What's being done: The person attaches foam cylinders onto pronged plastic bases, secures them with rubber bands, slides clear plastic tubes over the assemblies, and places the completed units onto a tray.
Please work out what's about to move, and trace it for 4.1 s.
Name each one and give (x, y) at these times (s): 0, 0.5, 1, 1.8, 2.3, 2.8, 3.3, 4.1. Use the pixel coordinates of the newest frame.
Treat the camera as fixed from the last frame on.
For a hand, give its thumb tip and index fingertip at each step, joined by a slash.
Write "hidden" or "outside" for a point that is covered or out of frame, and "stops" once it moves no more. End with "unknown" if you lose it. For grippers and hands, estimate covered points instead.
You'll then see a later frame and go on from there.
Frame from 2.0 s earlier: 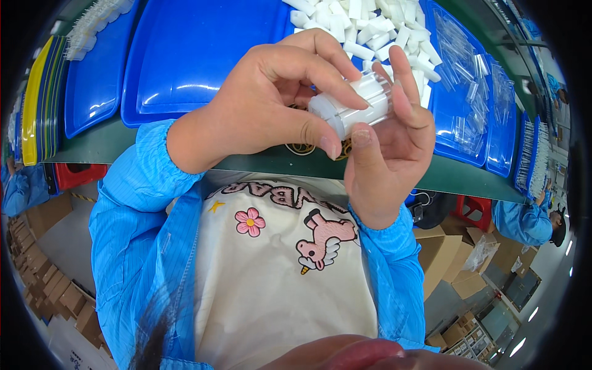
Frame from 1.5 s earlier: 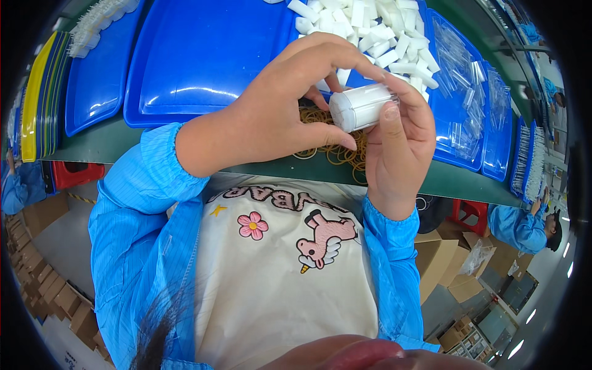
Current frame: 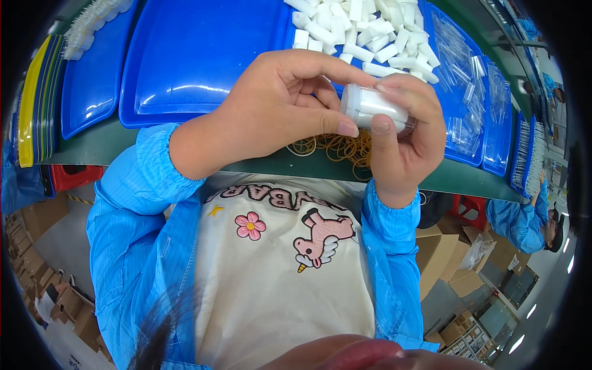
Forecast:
white foam and clear tube assembly: (376, 109) (368, 101) (376, 100) (286, 45) (308, 123) (291, 165) (281, 152) (309, 172)
left hand: (341, 127)/(363, 84) (333, 119)/(361, 79) (346, 110)/(357, 74) (330, 89)/(338, 46) (329, 166)/(335, 113) (310, 212)/(328, 177) (309, 208)/(318, 172) (309, 203)/(327, 140)
right hand: (366, 112)/(394, 89) (364, 104)/(382, 88) (360, 128)/(391, 95) (357, 148)/(360, 128) (388, 117)/(390, 111) (403, 103)/(398, 110) (346, 213)/(338, 209) (325, 166)/(331, 146)

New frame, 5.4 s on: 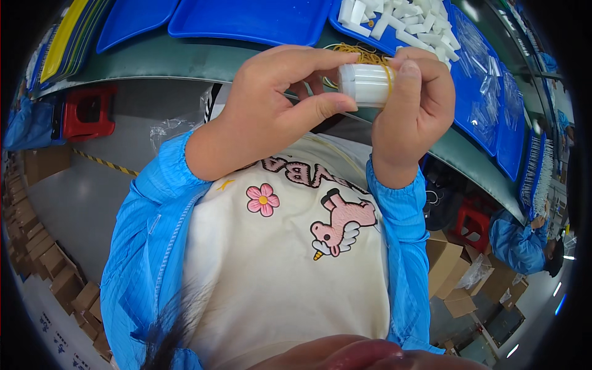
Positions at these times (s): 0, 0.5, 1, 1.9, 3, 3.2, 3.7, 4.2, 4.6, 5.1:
white foam and clear tube assembly: (367, 85) (368, 89) (366, 81) (346, 70) (339, 74) (341, 69) (338, 69) (332, 77) (328, 77) (340, 66)
yellow rubber band: (388, 83) (393, 89) (385, 73) (364, 58) (347, 59) (356, 55) (348, 57) (343, 63) (336, 63) (346, 57)
left hand: (345, 108)/(349, 60) (344, 117)/(354, 60) (340, 119)/(353, 66) (332, 116)/(338, 49) (330, 134)/(332, 71) (337, 126)/(343, 47) (332, 129)/(348, 60) (336, 138)/(352, 44) (330, 134)/(347, 48) (335, 123)/(339, 31)
right hand: (405, 66)/(399, 69) (407, 83)/(404, 75) (408, 94)/(418, 64) (363, 87)/(395, 49) (359, 77)/(376, 44) (378, 69)/(385, 41) (374, 68)/(374, 41) (353, 73)/(366, 44) (349, 73)/(360, 43) (377, 64)/(368, 28)

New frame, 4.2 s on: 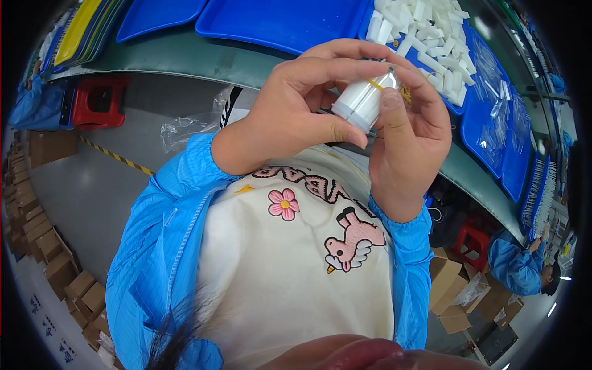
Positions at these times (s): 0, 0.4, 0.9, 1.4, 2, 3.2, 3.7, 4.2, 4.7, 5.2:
white foam and clear tube assembly: (364, 97) (360, 97) (372, 87) (365, 100) (365, 102) (387, 92) (379, 94) (378, 93) (372, 96) (370, 100)
yellow rubber band: (376, 85) (369, 84) (379, 79) (367, 91) (367, 93) (390, 81) (382, 84) (381, 85) (379, 88) (375, 93)
left hand: (363, 156)/(386, 68) (358, 152)/(382, 71) (363, 142)/(374, 52) (360, 146)/(381, 60) (363, 140)/(381, 69) (368, 124)/(387, 47) (372, 130)/(389, 33) (365, 129)/(384, 56) (369, 114)/(397, 46) (363, 108)/(392, 62)
right hand: (383, 95)/(397, 68) (380, 96)/(392, 67) (407, 89)/(402, 53) (397, 94)/(397, 68) (394, 96)/(397, 72) (410, 99)/(412, 53) (408, 98)/(408, 49) (393, 108)/(417, 49) (387, 104)/(415, 53) (383, 106)/(411, 55)

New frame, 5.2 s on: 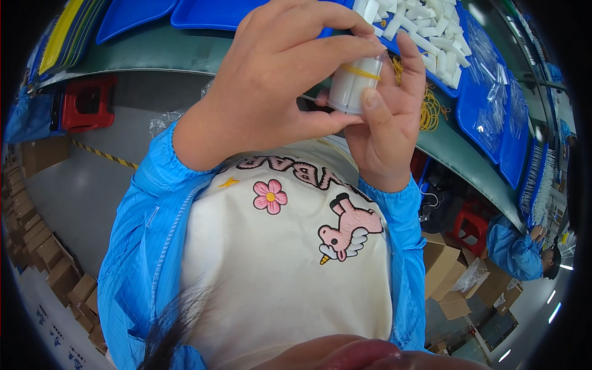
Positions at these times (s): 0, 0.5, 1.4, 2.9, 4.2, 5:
white foam and clear tube assembly: (355, 81) (350, 90) outside hidden hidden hidden
yellow rubber band: (361, 73) (353, 84) hidden hidden hidden hidden
pronged plastic base: hidden hidden outside outside outside (365, 5)
white foam cylinder: hidden hidden hidden hidden (416, 4) (400, 4)
left hand: (349, 90)/(377, 38) (339, 82)/(359, 46) outside outside outside (356, 13)/outside
right hand: (370, 87)/(399, 32) (366, 98)/(396, 37) (373, 84)/(434, 42) outside (427, 18)/(431, 4) (411, 19)/(416, 2)

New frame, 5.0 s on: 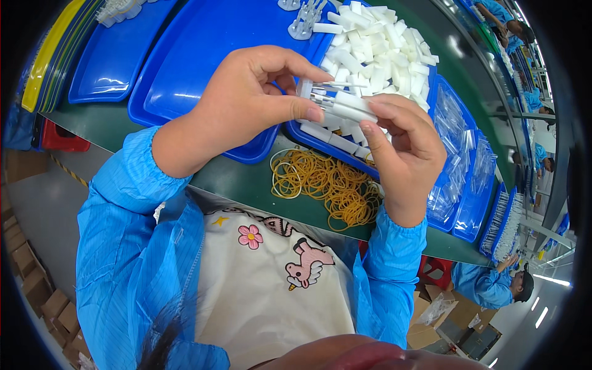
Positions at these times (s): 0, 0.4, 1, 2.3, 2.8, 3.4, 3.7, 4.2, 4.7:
pronged plastic base: (317, 100) (319, 99) (312, 69) (327, 103) (313, 77) (324, 99) (328, 116) (312, 66) (322, 88)
white foam cylinder: (353, 107) (332, 99) (325, 75) hidden hidden hidden hidden hidden hidden
white foam cylinder: hidden hidden (380, 106) (344, 99) hidden hidden hidden hidden hidden
white foam cylinder: hidden hidden hidden hidden hidden (386, 111) (351, 118) hidden hidden
left hand: (304, 113)/(319, 86) (311, 105)/(325, 77) (304, 64)/(315, 44) (308, 111)/(331, 81) (284, 74)/(294, 50) (304, 102)/(320, 73) (303, 124)/(325, 97) (295, 62)/(309, 46) (304, 80)/(316, 62)
right hand: (362, 125)/(373, 105) (360, 123)/(372, 99) (383, 119)/(381, 98) (356, 125)/(364, 98) (352, 130)/(349, 113) (394, 129)/(401, 117) (361, 138)/(367, 120) (351, 162)/(355, 147) (353, 159)/(359, 145)

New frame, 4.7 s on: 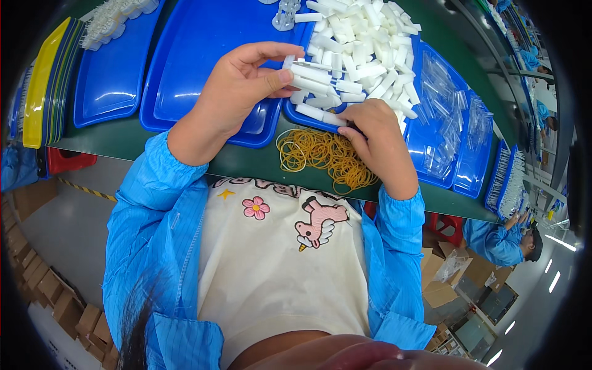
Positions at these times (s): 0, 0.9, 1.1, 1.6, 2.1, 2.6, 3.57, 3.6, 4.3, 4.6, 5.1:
pronged plastic base: (305, 76) (303, 70) (307, 76) (314, 88) (295, 56) (304, 72) (319, 96) (320, 96) (316, 91) (346, 116) (345, 125)
white foam cylinder: (334, 119) (336, 114) (362, 105) (346, 95) hidden hidden hidden hidden hidden hidden hidden
white foam cylinder: hidden hidden hidden hidden hidden (382, 109) (341, 100) (332, 94) hidden hidden hidden
left hand: (288, 73)/(296, 53) (289, 78)/(298, 53) (291, 83)/(300, 57) (297, 97)/(306, 73) (280, 62)/(286, 40) (286, 75)/(295, 51) (299, 108)/(313, 79) (300, 110)/(315, 83) (295, 93)/(300, 71) (332, 120)/(340, 96) (330, 130)/(340, 113)
right hand: (345, 130)/(348, 117) (347, 132)/(345, 121) (369, 117)/(372, 107) (354, 113)/(361, 98) (365, 109)/(365, 97) (369, 107)/(371, 99) (348, 113)/(348, 96) (343, 114)/(343, 97) (418, 148)/(423, 139) (421, 156)/(425, 144) (403, 139)/(409, 127)

